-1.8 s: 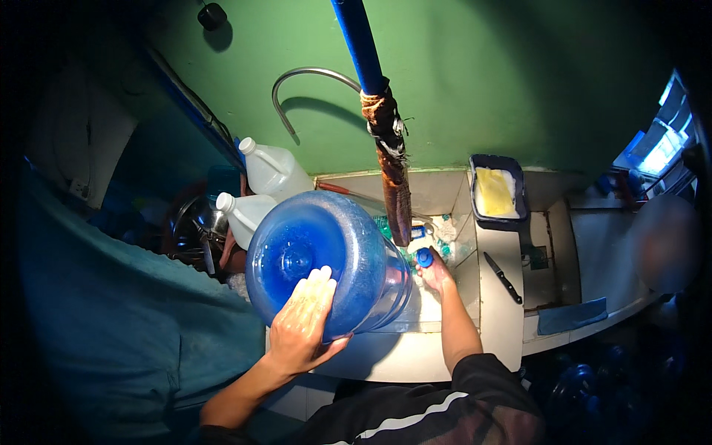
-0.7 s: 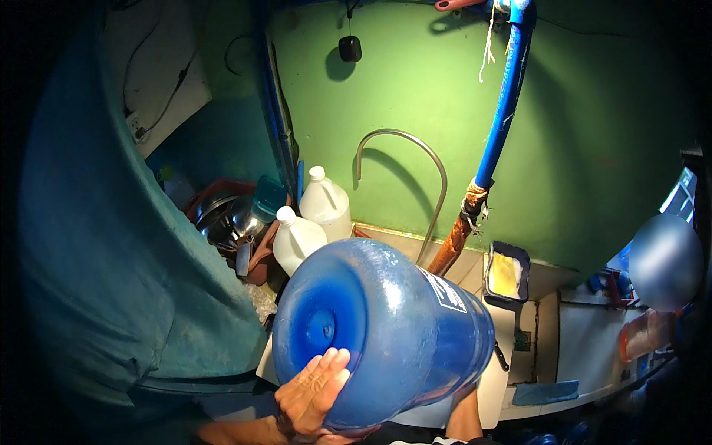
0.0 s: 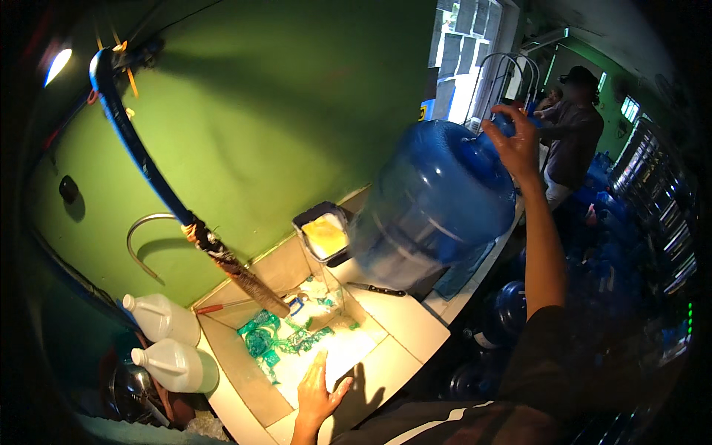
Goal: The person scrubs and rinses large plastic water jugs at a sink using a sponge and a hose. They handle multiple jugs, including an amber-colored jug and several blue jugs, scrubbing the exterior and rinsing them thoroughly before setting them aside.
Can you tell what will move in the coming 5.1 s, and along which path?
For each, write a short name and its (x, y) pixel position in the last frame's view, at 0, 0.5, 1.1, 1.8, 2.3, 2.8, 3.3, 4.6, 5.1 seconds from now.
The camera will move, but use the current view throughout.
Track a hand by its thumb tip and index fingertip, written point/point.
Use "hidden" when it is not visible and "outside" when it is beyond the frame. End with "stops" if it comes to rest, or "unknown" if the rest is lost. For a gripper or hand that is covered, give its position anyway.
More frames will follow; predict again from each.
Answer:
large blue water jug: (432, 202) (465, 202) (494, 172) stops
large blue water jug: hidden hidden hidden (530, 287) (329, 339) (275, 360) (277, 361) (285, 355) (285, 354)
black-handled knife: (377, 289) (377, 289) (377, 289) (377, 289) (377, 289) (377, 289) (377, 289) (374, 297) (294, 341)
blue jug cap with white center: hidden hidden hidden hidden (351, 333) (256, 356) (246, 354) (265, 347) (264, 346)
blue jug cap: (503, 122) (491, 161) (513, 134) hidden hidden hidden hidden hidden hidden
right hand: (485, 126)/(492, 114) (467, 168)/(491, 153) (486, 234)/(497, 214) (562, 263)/(568, 247) (392, 340)/(374, 314) (429, 290)/(433, 271) (552, 385)/(569, 378) (391, 304)/(385, 290) (318, 343)/(311, 334)

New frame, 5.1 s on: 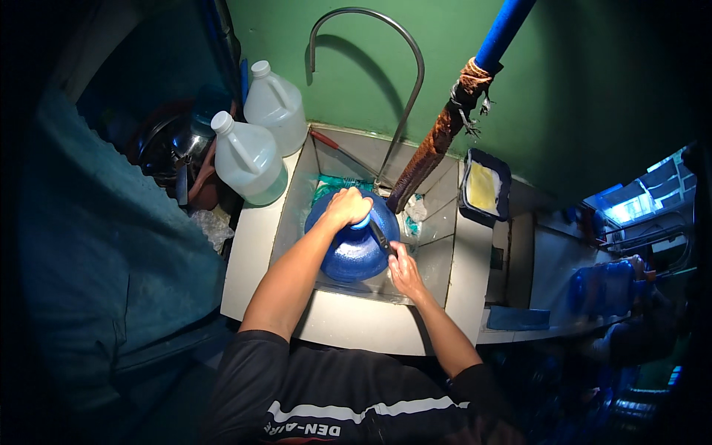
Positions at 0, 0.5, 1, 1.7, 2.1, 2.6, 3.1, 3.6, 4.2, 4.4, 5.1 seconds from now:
large blue water jug: (353, 237) (362, 228) (363, 225) (365, 224) (356, 224) (361, 224) (359, 228) (368, 241) stops
black-handled knife: (382, 239) (403, 232) (389, 225) (402, 240) (457, 246) (468, 262) stops
yellow sponge: (483, 188) (483, 188) (483, 188) (483, 188) (483, 188) (483, 188) (483, 188) (474, 184) (391, 220) (403, 247) hidden
hose with orange cloth sleeve: (432, 148) (432, 148) (432, 148) (432, 148) (432, 148) (432, 148) (406, 149) (437, 148) stops
blue jug cap with white center: (358, 220) (376, 204) (373, 208) (376, 207) (360, 200) (360, 200) (369, 212) (377, 222) (378, 229) stops
left hand: (367, 201)/(355, 200) (380, 183)/(373, 186) (384, 188)/(372, 189) (381, 185)/(370, 189) (359, 158)/(353, 175) (369, 120)/(359, 147) (350, 188)/(363, 182) (384, 242)/(372, 211) (377, 245)/(374, 216) (390, 252)/(381, 223) (387, 261)/(394, 239)
right hand: (389, 257)/(390, 243) (402, 235)/(405, 225) (393, 236)/(393, 217) (412, 251)/(405, 238) (457, 252)/(468, 237) (388, 187)/(393, 193) (357, 207)/(361, 191) (465, 197)/(479, 175) (383, 225)/(383, 205) (400, 239)/(404, 226) (405, 238)/(403, 229)

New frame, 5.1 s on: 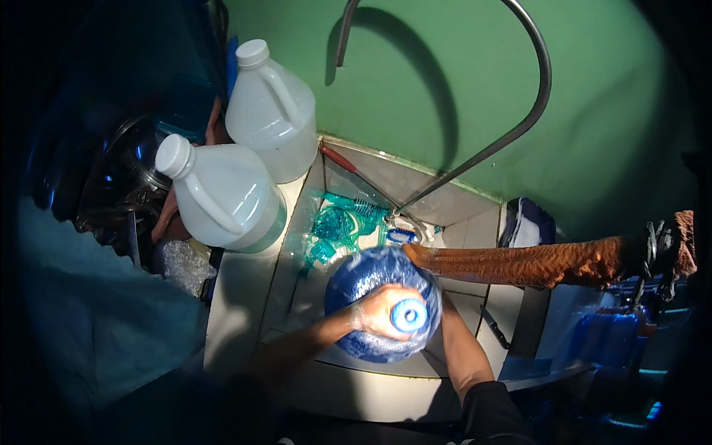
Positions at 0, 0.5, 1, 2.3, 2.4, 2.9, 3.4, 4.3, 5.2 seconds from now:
large blue water jug: (382, 305) (377, 290) (385, 289) (400, 299) (398, 291) (389, 287) (387, 281) (382, 265) (380, 261)
yellow sponge: hidden hidden hidden (531, 226) (529, 248) stops
hose with orange cloth sleeve: (534, 265) (534, 265) (534, 265) (534, 265) (493, 216) (491, 257) (491, 277) (472, 202) (491, 231)
blue jug cap with white center: (408, 315) (401, 289) (410, 291) (387, 300) (416, 285) hidden hidden (419, 282) (419, 282)
left hand: (410, 338)/(421, 311) (410, 317)/(413, 287) (426, 278)/(394, 255) (396, 277)/(388, 262) (420, 281)/(408, 258) (417, 259)/(419, 227) (398, 233)/(396, 209) (319, 211)/(338, 212) (317, 230)/(339, 238)
right hand: (424, 288)/(422, 275) (394, 274)/(390, 268) (435, 290)/(420, 284) (481, 235)/(507, 202) (412, 248)/(427, 217) (391, 213)/(392, 198) (368, 225)/(372, 211) (368, 218)/(361, 221) (440, 266)/(441, 258)

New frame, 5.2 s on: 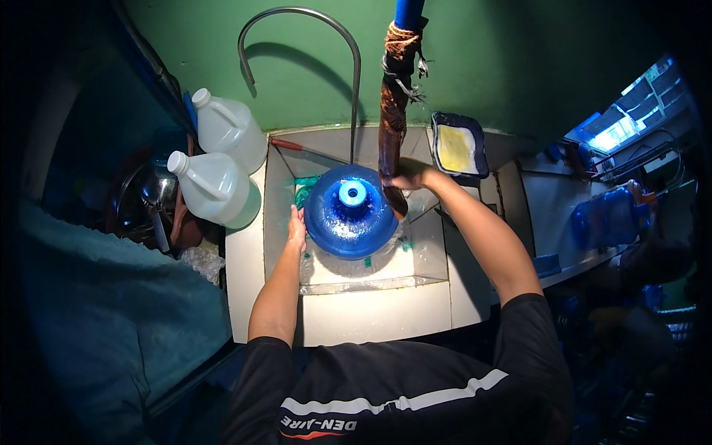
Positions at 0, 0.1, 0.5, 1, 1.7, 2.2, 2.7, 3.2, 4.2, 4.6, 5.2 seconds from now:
large blue water jug: (352, 212) (352, 213) (355, 218) (354, 213) (354, 220) (360, 215) (364, 212) (363, 215) (367, 225) stops
hose with orange cloth sleeve: (392, 139) (389, 121) (365, 137) (396, 128) (374, 124) (363, 132) (404, 138) (334, 108) (353, 132) (322, 113) (335, 116)
left hand: (291, 204)/(311, 205) (291, 204)/(310, 206) (294, 194)/(305, 196) (323, 181)/(322, 181) (328, 182)/(328, 170) (368, 215)/(351, 189) (382, 205)/(364, 175) (356, 202)/(346, 179) (361, 182)/(358, 176) (346, 166)/(347, 166) (348, 172)/(349, 171)
right hand: (380, 186)/(382, 181) (372, 170)/(374, 167) (322, 175)/(315, 172) (379, 161)/(382, 164) (344, 183)/(354, 173) (337, 193)/(348, 193) (411, 177)/(409, 180) (336, 176)/(341, 183) (330, 206)/(333, 191) (326, 189)/(340, 176) (329, 184)/(335, 171)

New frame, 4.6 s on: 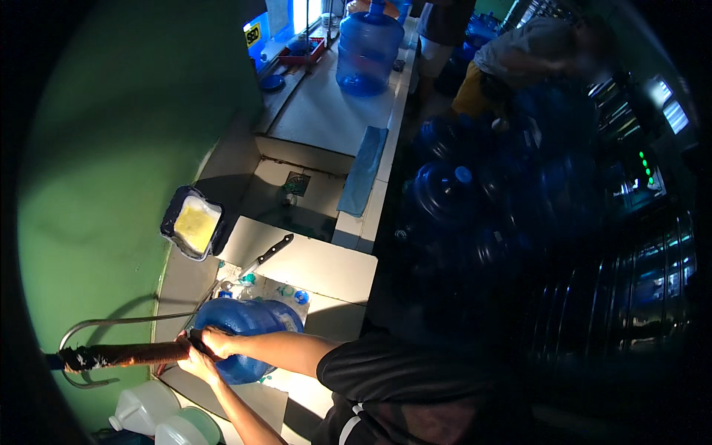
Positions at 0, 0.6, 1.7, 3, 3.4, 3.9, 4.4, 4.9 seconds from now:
large blue water jug: (247, 337) (245, 339) (233, 349) (212, 311) (201, 369) (166, 437) outside (145, 444)
hose with orange cloth sleeve: (130, 355) (130, 355) (131, 356) (98, 358) stops
left hand: (182, 338)/(184, 333) (186, 340)/(187, 337) (204, 336)/(194, 335) (198, 393)/(205, 377) outside unknown
right hand: (201, 357)/(193, 339) (197, 353)/(188, 341) (209, 346)/(202, 335) (216, 209)/(207, 210) (230, 234)/(227, 232) (223, 342)/(217, 350) (220, 352)/(214, 368) (220, 356)/(216, 377)

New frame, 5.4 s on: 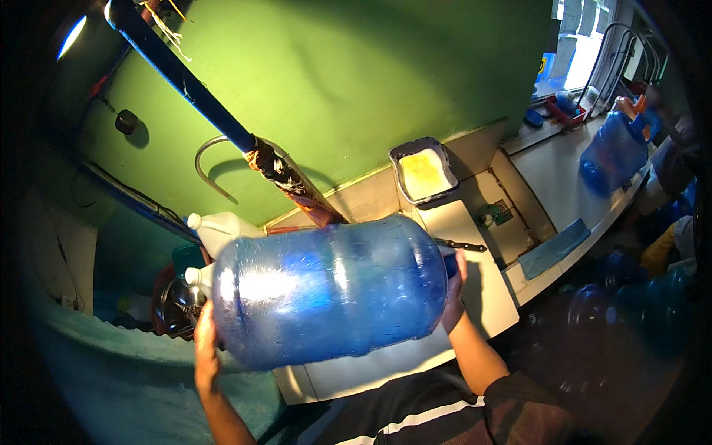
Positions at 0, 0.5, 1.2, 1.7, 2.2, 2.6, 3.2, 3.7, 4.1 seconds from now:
large blue water jug: (332, 291) (377, 273) (367, 271) (377, 270) (356, 255) (354, 255) (370, 272) (368, 274) (378, 280)
hose with orange cloth sleeve: (297, 189) (304, 200) (297, 203) (301, 200) (289, 189) (286, 197) (324, 199) (318, 204) (296, 198)
left hand: (213, 326)/(218, 297) (327, 221)/(333, 214) (325, 235)/(330, 226) (349, 244)/(345, 229) (329, 219)/(314, 186) (346, 223)/(335, 210) (368, 237)/(356, 232) (365, 243)/(348, 232) (310, 207)/(286, 192)
right hand: (453, 253)/(432, 250) (348, 262)/(359, 247) (330, 253)/(342, 236) (340, 259)/(344, 246) (313, 228)/(317, 210) (326, 230)/(325, 217) (354, 251)/(359, 243) (352, 254)/(357, 245) (366, 239)/(373, 230)

